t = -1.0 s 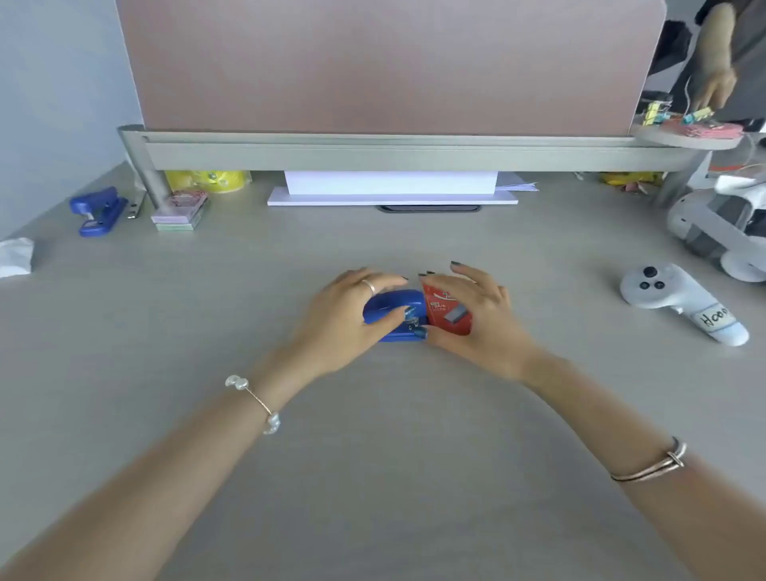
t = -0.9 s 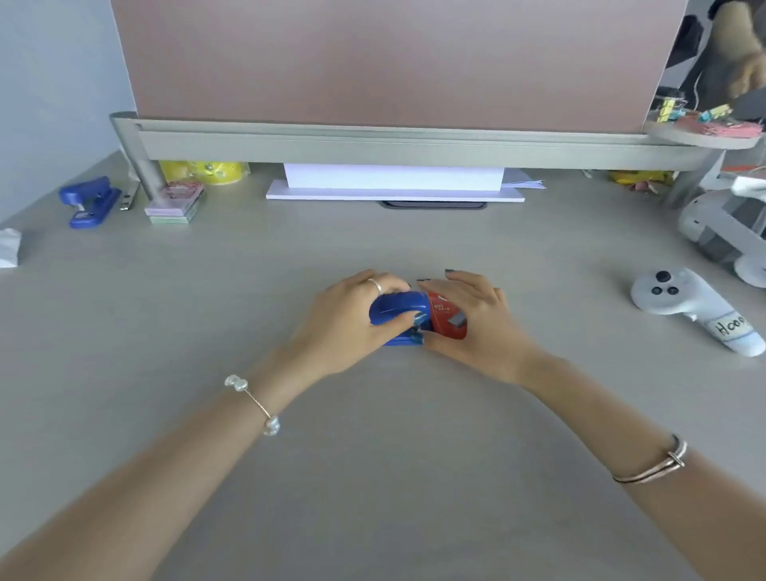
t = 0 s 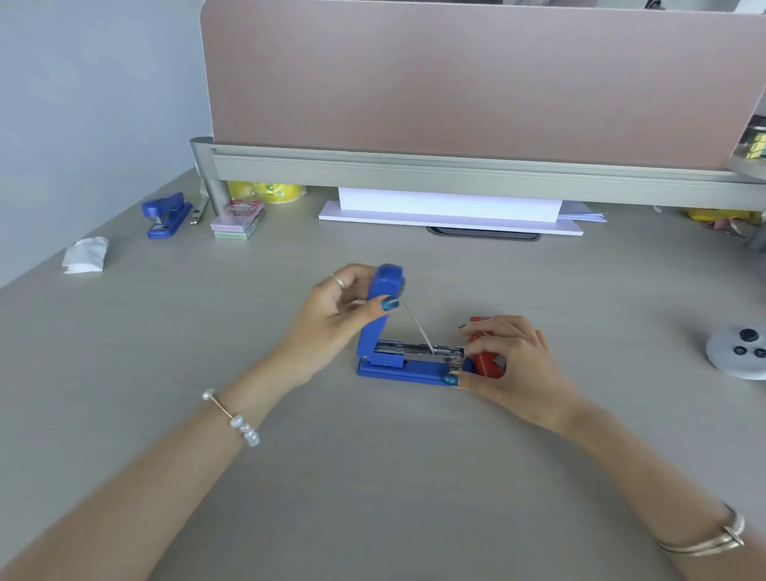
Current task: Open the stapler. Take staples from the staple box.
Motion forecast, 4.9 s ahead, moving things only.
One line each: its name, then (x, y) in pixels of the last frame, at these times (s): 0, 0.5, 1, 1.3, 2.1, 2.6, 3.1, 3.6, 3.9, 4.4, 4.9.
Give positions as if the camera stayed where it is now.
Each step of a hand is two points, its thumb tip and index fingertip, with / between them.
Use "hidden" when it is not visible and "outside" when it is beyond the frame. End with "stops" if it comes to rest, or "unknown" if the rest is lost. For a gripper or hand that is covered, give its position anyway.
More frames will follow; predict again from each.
blue stapler: (401, 353) (368, 364) (379, 369) (349, 356) stops
red staple box: (486, 353) (486, 353) (486, 353) (510, 339) (461, 332) (456, 342) (461, 341) (456, 344) (471, 341) (543, 358) (560, 383)
small strip of staples: hidden hidden hidden hidden hidden hidden hidden (481, 323) (492, 304) (537, 276) (479, 299)
left hand: (398, 303)/(396, 284) (310, 348)/(298, 322) (333, 359)/(338, 321) (484, 381)/(470, 279) (490, 371)/(456, 286) (489, 380)/(457, 297) (487, 384)/(456, 301) (488, 381)/(458, 293) (501, 371)/(475, 305) (570, 397)/(536, 305) (559, 427)/(547, 333)
right hand: (451, 376)/(457, 359) (451, 376)/(459, 357) (472, 376)/(488, 313) (499, 337)/(493, 312) (498, 319)/(471, 283) (487, 333)/(457, 325) (495, 304)/(519, 301) (481, 343)/(478, 324) (487, 320)/(491, 305) (528, 291)/(519, 274) (493, 308)/(487, 299)

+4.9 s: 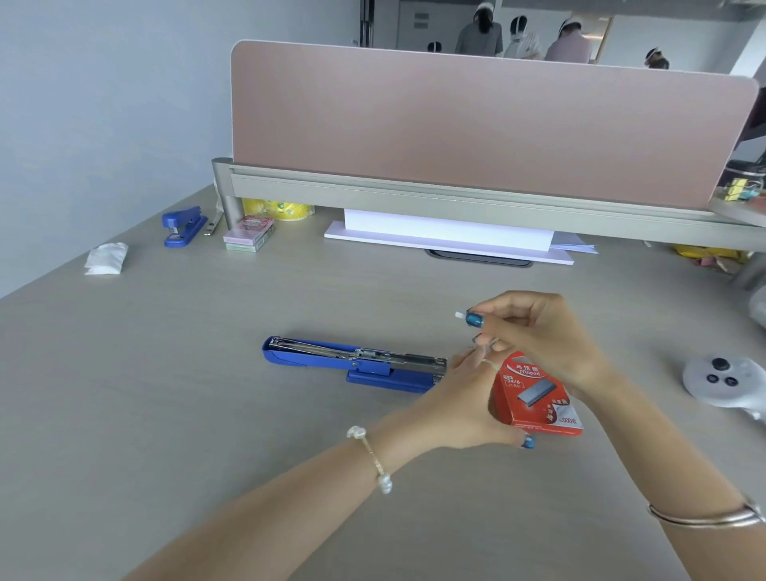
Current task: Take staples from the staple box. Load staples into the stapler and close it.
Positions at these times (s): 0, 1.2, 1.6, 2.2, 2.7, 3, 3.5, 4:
blue stapler: (365, 365) (376, 367) (373, 370) (366, 366) (384, 360) (415, 369) stops
small strip of staples: (462, 315) (429, 359) (432, 363) (429, 362) (429, 362) hidden hidden hidden
left hand: (533, 439)/(525, 351) (361, 365)/(353, 355) (365, 367)/(355, 351) (296, 355)/(293, 312) (385, 307)/(388, 275) (430, 354)/(439, 335) (392, 356)/(423, 339) (394, 360)/(423, 343)
right hand: (475, 324)/(470, 315) (441, 364)/(434, 358) (440, 375)/(429, 356) (437, 397)/(442, 383) (441, 397)/(436, 383) (439, 398)/(435, 380) (440, 394)/(436, 379) (440, 400)/(443, 381)

